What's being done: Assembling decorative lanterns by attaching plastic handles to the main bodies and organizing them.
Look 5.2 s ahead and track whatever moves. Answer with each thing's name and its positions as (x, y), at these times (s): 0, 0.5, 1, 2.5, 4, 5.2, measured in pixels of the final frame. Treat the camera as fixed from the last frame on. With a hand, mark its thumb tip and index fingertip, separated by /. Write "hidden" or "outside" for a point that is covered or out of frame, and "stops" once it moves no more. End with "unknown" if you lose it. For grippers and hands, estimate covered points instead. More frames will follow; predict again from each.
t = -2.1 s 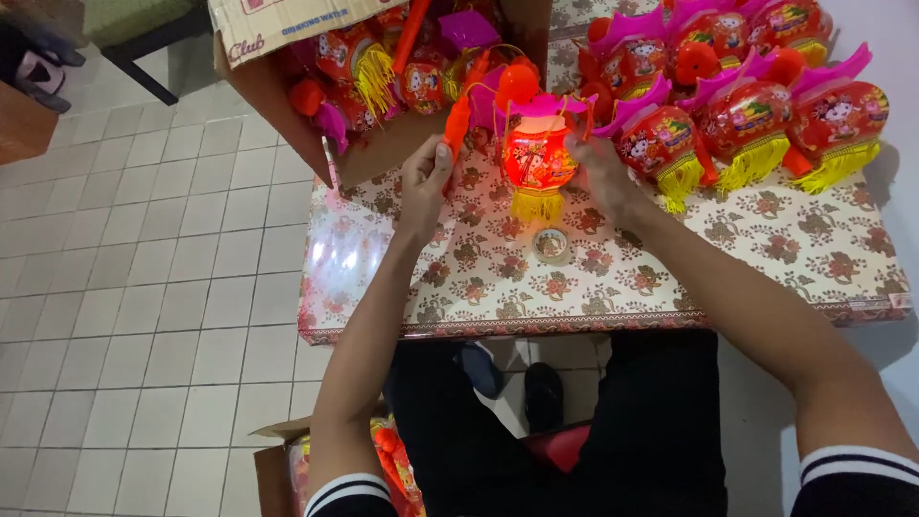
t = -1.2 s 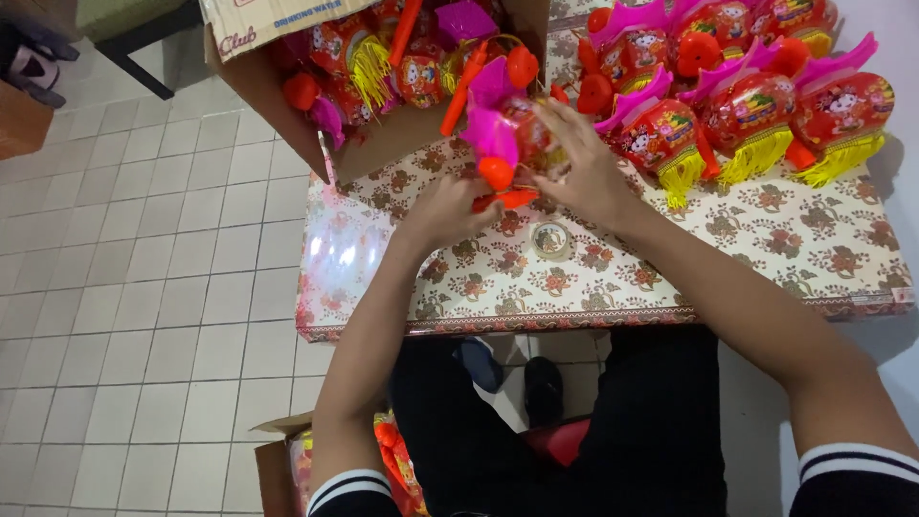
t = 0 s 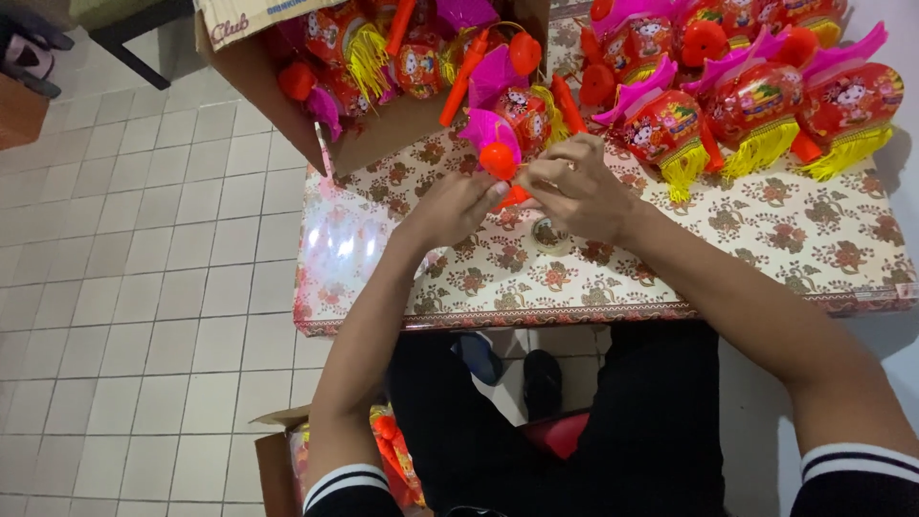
orange-red plastic lantern handle: (503, 200) (501, 181) (498, 187) (506, 186) (481, 172) (474, 153)
left hand: (506, 186)/(488, 210) (508, 193)/(501, 175) (510, 202)/(500, 175) (507, 181)/(491, 199) (496, 178)/(494, 158) (492, 158)/(480, 144)
right hand: (518, 206)/(535, 190) (515, 194)/(528, 170) (520, 188)/(532, 175) (521, 183)/(522, 171) (549, 220)/(554, 210) (570, 226)/(563, 217)

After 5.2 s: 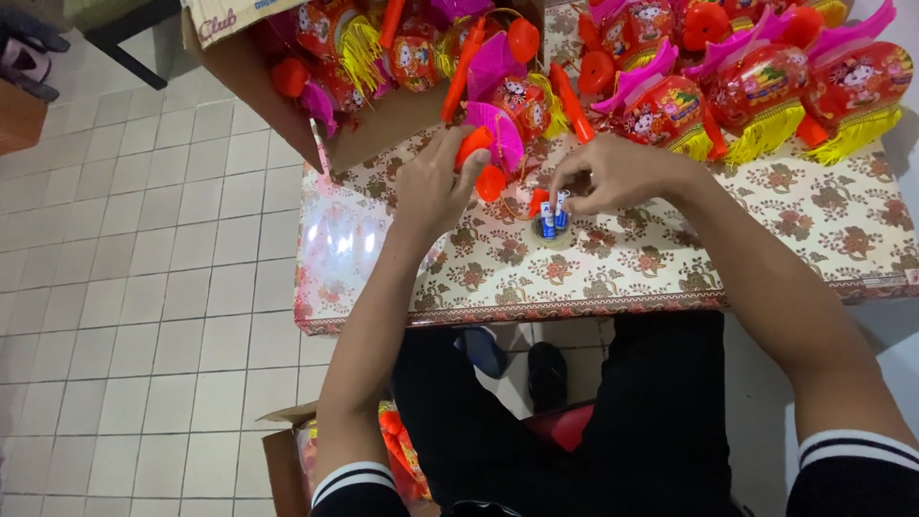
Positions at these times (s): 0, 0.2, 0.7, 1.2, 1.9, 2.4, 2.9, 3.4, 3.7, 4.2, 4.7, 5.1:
orange-red plastic lantern handle: (471, 146) (472, 146) (482, 156) (490, 166) (500, 175) (500, 174) (504, 169) (502, 171) (501, 172) (501, 176) (509, 174) (506, 164)
left hand: (489, 151)/(476, 137) (489, 150)/(478, 138) (501, 159)/(493, 144) (503, 169)/(503, 148) (511, 183)/(507, 160) (511, 181)/(509, 163) (513, 178)/(500, 145) (515, 185)/(492, 159) (508, 176)/(495, 165) (511, 192)/(499, 166) (515, 183)/(507, 170) (503, 165)/(504, 143)
right hand: (570, 219)/(563, 210) (563, 219)/(556, 206) (551, 197)/(540, 187) (568, 123)/(553, 115) (539, 170)/(535, 159) (537, 175)/(531, 165) (538, 173)/(532, 154) (540, 168)/(535, 154) (539, 165)/(535, 152) (537, 169)/(531, 155) (534, 171)/(534, 159) (579, 101)/(560, 97)

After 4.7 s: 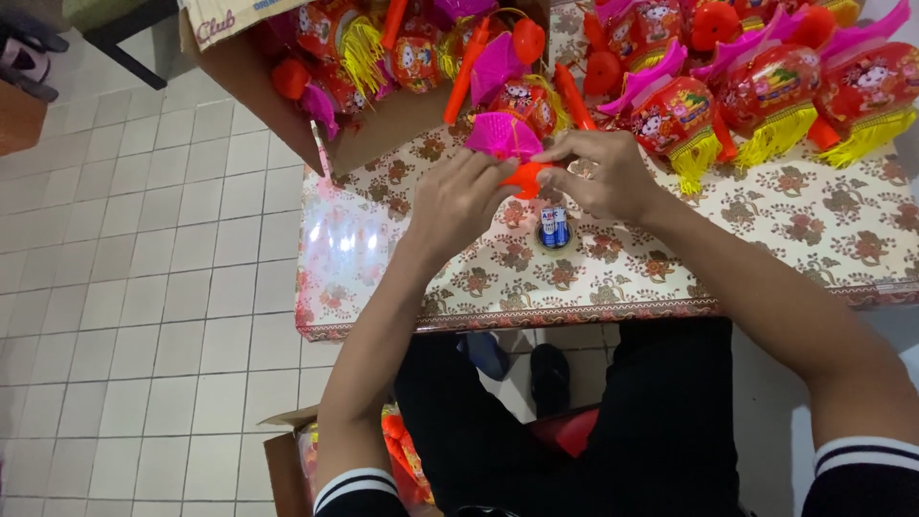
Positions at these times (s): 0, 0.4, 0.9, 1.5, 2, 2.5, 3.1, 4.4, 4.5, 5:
red lantern with pink top and yellow tassel: (515, 111) (515, 111) (516, 159) (518, 120) (469, 100) (494, 112) (501, 115) (507, 139) (516, 143) (567, 135)
orange-red plastic lantern handle: (513, 177) (511, 168) (484, 147) (443, 138) (421, 142) (436, 145) (442, 149) (443, 155) (451, 156) (462, 155)
left hand: (519, 186)/(510, 173) (506, 168)/(507, 146) (462, 169)/(486, 142) (495, 165)/(467, 127) (444, 140)/(429, 112) (476, 164)/(449, 122) (479, 173)/(456, 130) (455, 185)/(442, 136) (456, 178)/(442, 126) (475, 160)/(457, 130)
right hand: (538, 174)/(538, 162) (584, 103)/(564, 98) (539, 159)/(527, 116) (578, 100)/(547, 112) (534, 175)/(534, 158) (536, 156)/(543, 147) (529, 164)/(520, 163) (521, 188)/(505, 164) (521, 199)/(501, 165) (511, 190)/(539, 95)

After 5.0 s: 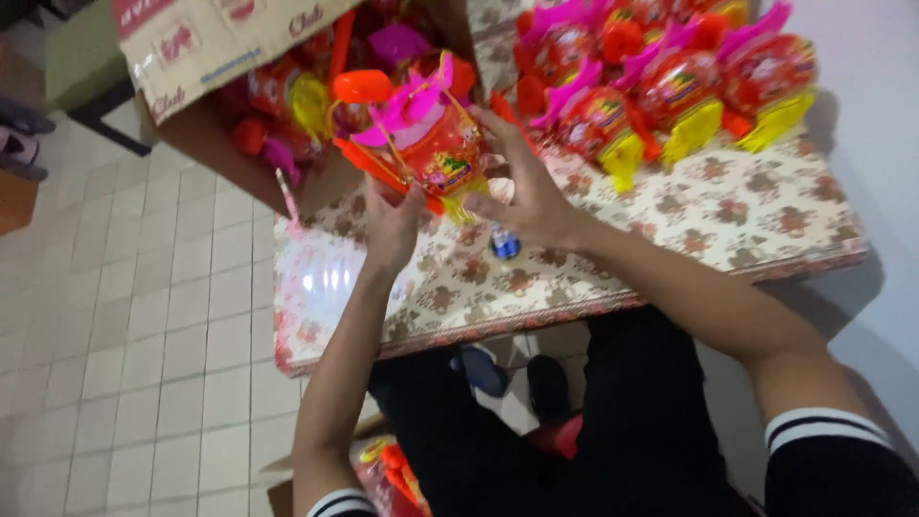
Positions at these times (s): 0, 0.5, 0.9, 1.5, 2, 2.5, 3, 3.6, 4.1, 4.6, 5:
red lantern with pink top and yellow tassel: (434, 144) (506, 31) (492, 4) (454, 44) outside stops
orange-red plastic lantern handle: (381, 171) (406, 41) (453, 37) (429, 80) (634, 2) stops
red lantern with pink top and yellow tassel: hidden (307, 179) (307, 179) (307, 179) (307, 179) (457, 89) (432, 109) (418, 136) (348, 135) (342, 155) (339, 162)
orange-red plastic lantern handle: hidden (280, 192) (280, 192) (280, 192) (280, 192) (428, 106) (421, 47) (477, 54) (513, 87) (501, 124) (507, 142)
left hand: (424, 173)/(408, 147) (448, 58)/(429, 81) (479, 40)/(464, 37) (444, 67)/(436, 71) (404, 109)/(398, 118) (406, 133)/(414, 131) (358, 116)/(362, 96) (361, 123)/(385, 110) (319, 117)/(303, 128) (310, 116)/(265, 126) (473, 169)/(458, 147)
right hand: (457, 197)/(471, 106) (507, 59)/outside (499, 36)/outside (482, 51)/(482, 13) (438, 114)/(435, 99) (478, 111)/(454, 79) (447, 102)/(442, 72) (453, 88)/(448, 95) (463, 125)/(455, 132) (483, 110)/(456, 139) (483, 142)/(479, 135)

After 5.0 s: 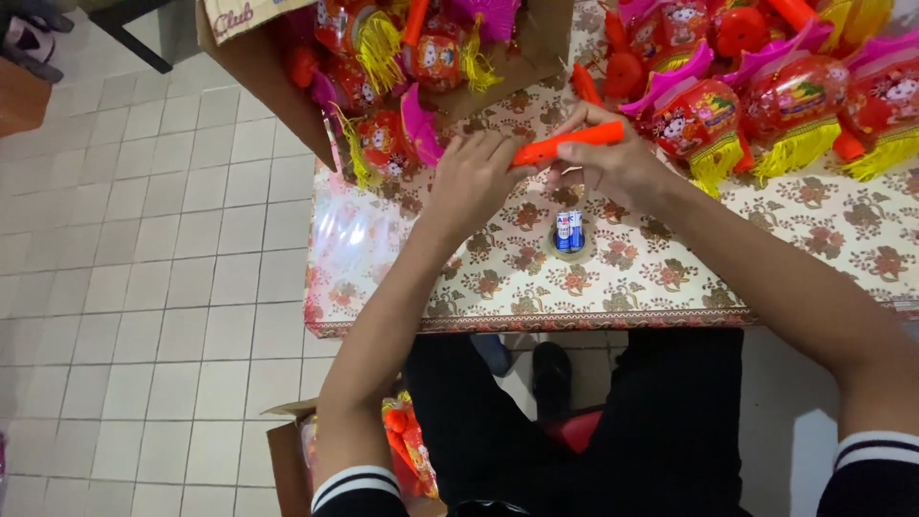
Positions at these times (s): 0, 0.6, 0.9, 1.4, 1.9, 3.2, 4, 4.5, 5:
blue and white battery: (563, 231) (563, 231) (563, 231) (563, 231) (563, 231) (563, 231) (564, 227) (562, 154) hidden
blue and white battery: (576, 230) (576, 230) (576, 230) (576, 230) (576, 230) (576, 230) (577, 227) (593, 151) (577, 166)
orange-red plastic lantern handle: (572, 144) (547, 155) (548, 155) (549, 164) (552, 167) (557, 164) (520, 153) (528, 163) (536, 169)
left hand: (535, 170)/(524, 144) (522, 174)/(518, 154) (518, 174)/(512, 154) (529, 176)/(520, 165) (530, 172)/(516, 176) (550, 172)/(552, 132) (539, 162)/(543, 140) (534, 173)/(549, 147) (544, 180)/(555, 155)
right hand: (558, 145)/(552, 134) (552, 167)/(544, 150) (549, 164)/(548, 142) (552, 176)/(551, 154) (544, 181)/(545, 153) (542, 175)/(546, 151) (555, 226)/(565, 212) (571, 166)/(575, 143) (558, 178)/(557, 147)

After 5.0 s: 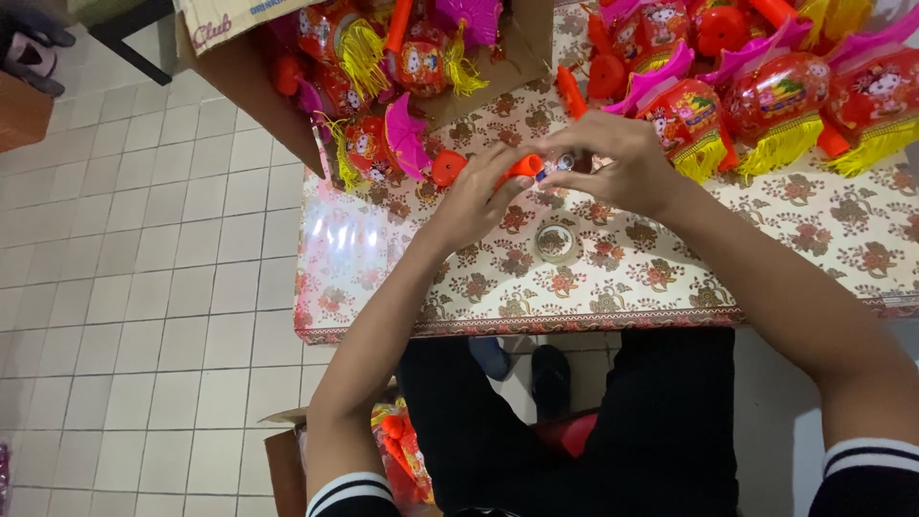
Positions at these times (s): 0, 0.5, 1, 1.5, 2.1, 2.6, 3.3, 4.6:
blue and white battery: (557, 165) (558, 161) (532, 166) (538, 129) (526, 147) hidden hidden hidden
orange-red plastic lantern handle: (521, 169) (524, 177) (520, 173) (542, 147) (552, 155) (535, 158) (528, 162) (538, 163)
left hand: (527, 180)/(538, 155) (536, 187)/(545, 164) (533, 179)/(544, 154) (511, 161)/(522, 110) (516, 173)/(515, 150) (513, 171)/(519, 151) (511, 171)/(519, 151) (525, 184)/(526, 152)
right hand: (539, 178)/(537, 147) (550, 169)/(577, 157) (535, 177)/(544, 136) (528, 177)/(533, 159) (561, 180)/(554, 165) (548, 169)/(537, 134) (542, 168)/(543, 145) (544, 168)/(547, 154)

